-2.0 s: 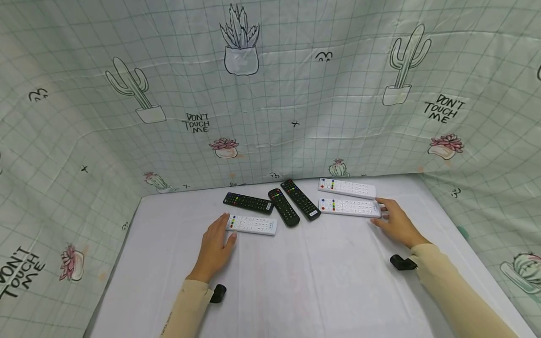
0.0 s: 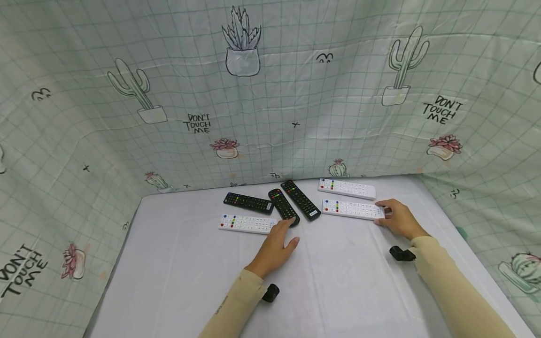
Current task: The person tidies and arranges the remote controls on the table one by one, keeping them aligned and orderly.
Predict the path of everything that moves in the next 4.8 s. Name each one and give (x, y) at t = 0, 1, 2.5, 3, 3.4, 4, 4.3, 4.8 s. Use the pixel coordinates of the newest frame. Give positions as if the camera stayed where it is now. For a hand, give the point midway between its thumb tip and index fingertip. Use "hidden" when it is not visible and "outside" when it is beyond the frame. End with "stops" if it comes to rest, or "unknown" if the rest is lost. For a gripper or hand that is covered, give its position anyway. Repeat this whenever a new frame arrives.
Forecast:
white remote control: (353, 210) (358, 215) (357, 223) (357, 226) (355, 230) (344, 232) (336, 234) (321, 241)
left hand: (298, 226) (316, 224) (329, 221) (330, 223) (328, 227) (315, 231) (306, 231) (293, 240)
right hand: (376, 212) (381, 217) (382, 226) (381, 229) (380, 232) (370, 234) (361, 235) (348, 239)

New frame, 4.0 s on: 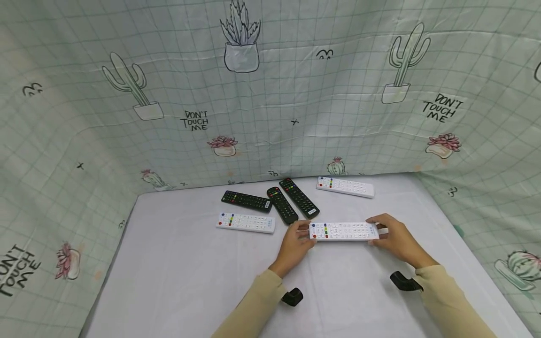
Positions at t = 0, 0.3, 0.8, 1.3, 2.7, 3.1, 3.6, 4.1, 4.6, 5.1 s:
white remote control: (343, 231) (335, 233) (320, 240) (307, 247) (269, 266) (266, 271) (262, 276) (256, 281) (248, 287) (243, 289)
left hand: (314, 229) (305, 230) (292, 239) (278, 248) (244, 258) stops
right hand: (368, 232) (360, 234) (346, 238) (334, 247) (301, 269) (295, 277) (286, 287) (276, 295) (264, 301) (255, 304)

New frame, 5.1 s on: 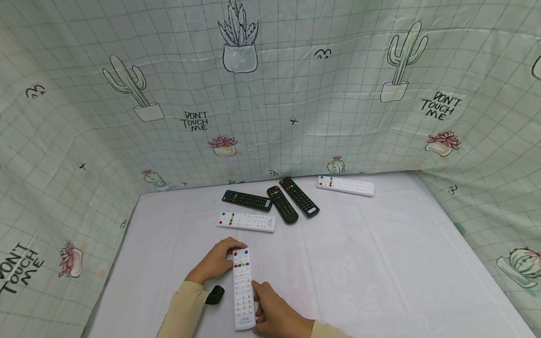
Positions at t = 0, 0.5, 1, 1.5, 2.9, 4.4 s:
left hand: (244, 253) (242, 254) (240, 251) (224, 230) (226, 218) (224, 222)
right hand: (255, 303) (253, 305) (253, 302) (268, 268) (273, 222) (273, 224)

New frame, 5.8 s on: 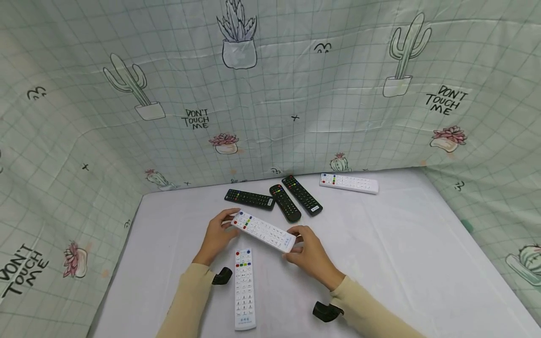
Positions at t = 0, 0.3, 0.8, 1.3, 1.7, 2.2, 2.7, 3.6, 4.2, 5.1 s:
white remote control: (264, 232) (270, 242) (276, 257) (279, 273) (278, 283) (276, 286) (274, 285) stops
left hand: (242, 219) (250, 223) (261, 231) (267, 240) (272, 248) (271, 252) (270, 250) (267, 248) (249, 226) (228, 211)
right hand: (288, 244) (292, 258) (292, 274) (292, 291) (290, 301) (287, 304) (284, 303) (286, 300) (295, 268) (280, 225)

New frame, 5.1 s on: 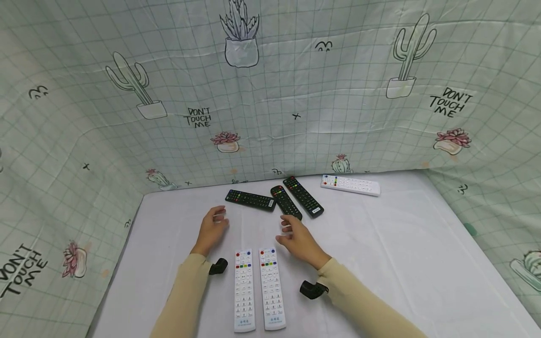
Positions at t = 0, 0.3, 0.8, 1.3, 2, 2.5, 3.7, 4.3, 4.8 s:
black remote control: (250, 200) (250, 200) (250, 200) (250, 200) (248, 205) (245, 209) (251, 217) (267, 224) (280, 236)
left hand: (229, 212) (228, 208) (229, 203) (230, 200) (227, 203) (225, 205) (231, 209) (245, 215) (256, 221)
right hand: (281, 226) (277, 219) (274, 214) (272, 211) (272, 215) (272, 215) (275, 223) (292, 233) (306, 247)

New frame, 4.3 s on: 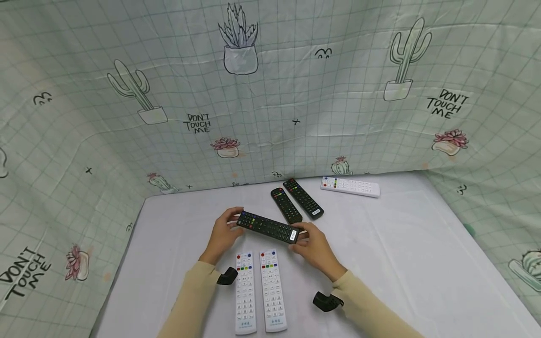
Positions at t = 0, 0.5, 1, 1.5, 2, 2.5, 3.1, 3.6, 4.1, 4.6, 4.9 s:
black remote control: (268, 227) (281, 239) (291, 246) (297, 258) (299, 270) (301, 276) (301, 280) stops
left hand: (246, 218) (257, 224) (267, 227) (278, 231) (288, 239) (292, 243) (293, 246) stops
right hand: (293, 236) (307, 250) (315, 261) (315, 277) (314, 290) (312, 295) (312, 299) stops

